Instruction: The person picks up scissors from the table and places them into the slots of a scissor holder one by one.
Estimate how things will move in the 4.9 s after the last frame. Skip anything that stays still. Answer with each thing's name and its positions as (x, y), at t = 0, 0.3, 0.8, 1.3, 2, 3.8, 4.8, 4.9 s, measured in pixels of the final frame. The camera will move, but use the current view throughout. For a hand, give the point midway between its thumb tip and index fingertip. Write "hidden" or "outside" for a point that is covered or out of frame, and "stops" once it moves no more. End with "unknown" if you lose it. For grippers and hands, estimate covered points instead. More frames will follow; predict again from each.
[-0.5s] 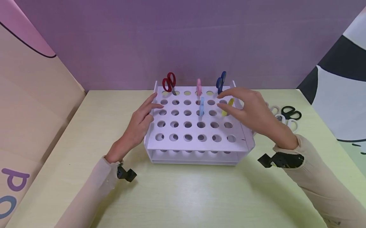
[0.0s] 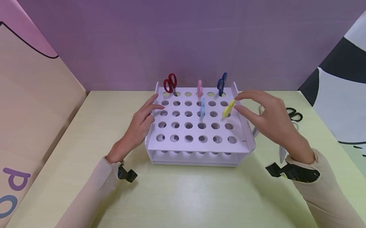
right hand: (241, 105) (255, 101) (272, 97) (284, 96) (290, 102) unknown

